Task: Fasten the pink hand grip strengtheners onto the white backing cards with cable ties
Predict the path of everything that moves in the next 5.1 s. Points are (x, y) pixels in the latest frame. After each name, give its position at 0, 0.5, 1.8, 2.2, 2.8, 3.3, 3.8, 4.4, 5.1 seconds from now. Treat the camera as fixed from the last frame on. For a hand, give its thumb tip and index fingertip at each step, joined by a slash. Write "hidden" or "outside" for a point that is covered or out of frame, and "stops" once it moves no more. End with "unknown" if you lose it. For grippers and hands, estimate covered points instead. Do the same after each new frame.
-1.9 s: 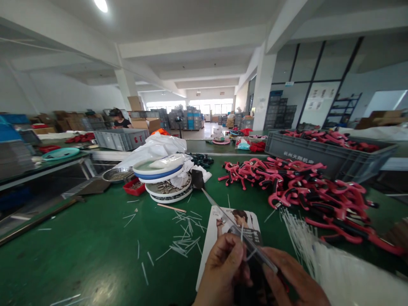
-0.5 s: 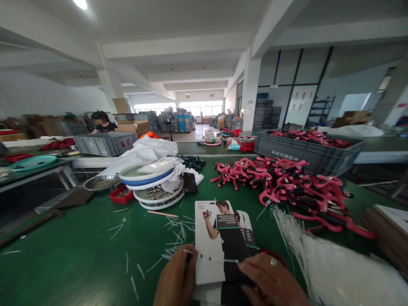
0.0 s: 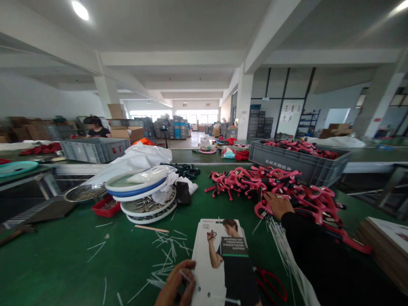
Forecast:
white printed backing card: (222, 266) (222, 264) (217, 282) (221, 285) stops
pink hand grip strengthener: (266, 209) (261, 204) (219, 267) (217, 265) (223, 270) stops
left hand: (193, 279)/(194, 278) (197, 292)/(196, 289) (200, 301)/(200, 280) (189, 260)/(193, 245) (224, 245)/(227, 245) (224, 252)/(227, 251) (224, 250)/(229, 251) (222, 255)/(224, 254) (219, 255)/(222, 243)
right hand: (268, 203)/(263, 195) (263, 192)/(258, 195) (235, 269)/(223, 259) (226, 263)/(224, 267) (224, 255)/(228, 260) (223, 258)/(227, 271) (221, 258)/(228, 273) (218, 258)/(228, 269) (220, 257)/(228, 268)

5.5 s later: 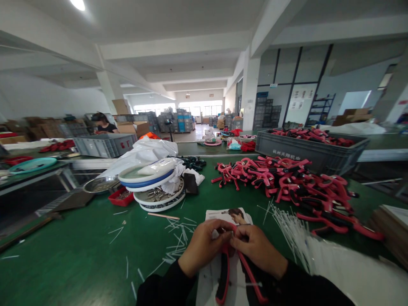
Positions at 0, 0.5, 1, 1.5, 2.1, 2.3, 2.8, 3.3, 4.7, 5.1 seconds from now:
white printed backing card: (233, 265) (233, 265) (232, 265) (235, 269) (239, 243) (239, 242) (240, 256) (239, 254) (236, 254) (236, 252)
pink hand grip strengthener: (233, 252) (232, 252) (245, 275) (232, 260) (238, 241) (239, 244) (237, 245) (234, 247) (232, 245) (232, 242)
white cable tie: hidden hidden hidden hidden hidden hidden hidden (214, 259) (233, 261) (233, 263)
left hand: (230, 232)/(234, 230) (227, 232)/(231, 235) (241, 264)/(246, 258) (233, 247)/(236, 232) (237, 253)/(238, 243) (239, 257)/(241, 251) (235, 236)/(238, 231) (217, 266)/(219, 261) (225, 262)/(233, 261) (234, 266)/(236, 263)
right hand: (229, 237)/(239, 250) (233, 238)/(231, 238) (236, 256)/(232, 255) (238, 252)/(234, 261) (234, 273)/(236, 267) (236, 273)/(236, 267) (248, 258)/(246, 262) (255, 284)/(253, 290) (234, 263)/(234, 267) (231, 268)/(236, 271)

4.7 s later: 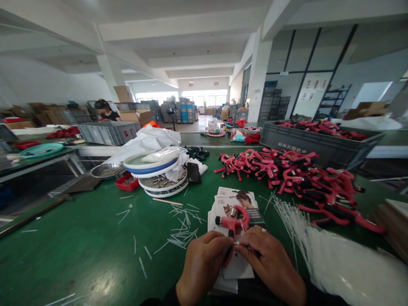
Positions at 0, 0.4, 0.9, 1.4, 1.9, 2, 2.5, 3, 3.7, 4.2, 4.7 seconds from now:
white printed backing card: (239, 237) (239, 236) (239, 236) (243, 236) (244, 235) (244, 235) (243, 235) (246, 239) (238, 230) stops
pink hand grip strengthener: (235, 229) (235, 227) (238, 227) (241, 228) (242, 228) (242, 228) (243, 226) (245, 230) (232, 221) stops
red-handled scissors: hidden hidden hidden hidden hidden hidden hidden hidden hidden (285, 239) (252, 211)
white cable tie: (236, 243) (236, 245) (246, 232) (253, 237) (253, 237) hidden hidden hidden hidden hidden hidden
left hand: (228, 244)/(235, 243) (237, 248)/(238, 246) (241, 254)/(244, 252) (239, 254)/(244, 253) (240, 254)/(245, 252) (238, 256)/(244, 251) (240, 259)/(248, 257) (238, 260)/(239, 238) (226, 234)/(225, 230) (236, 225)/(239, 228) (236, 229)/(235, 230)
right hand: (237, 245)/(236, 249) (234, 250)/(238, 252) (253, 245)/(251, 254) (262, 251)/(257, 253) (264, 254)/(259, 257) (265, 255)/(257, 254) (269, 255)/(257, 247) (275, 252)/(271, 235) (271, 253)/(263, 241) (287, 246)/(271, 222) (257, 219)/(249, 215)

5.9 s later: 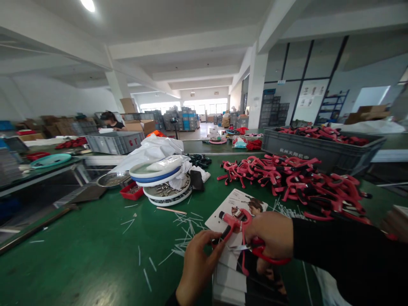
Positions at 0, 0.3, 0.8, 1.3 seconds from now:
red-handled scissors: (254, 247) (253, 247) (252, 249) (279, 253)
left hand: (222, 243)/(222, 237) (223, 240)/(221, 236) (223, 240)/(221, 237) (226, 274)/(217, 238)
right hand: (260, 268)/(250, 247) (257, 268)/(247, 248) (254, 271)/(248, 251) (267, 249)/(268, 241)

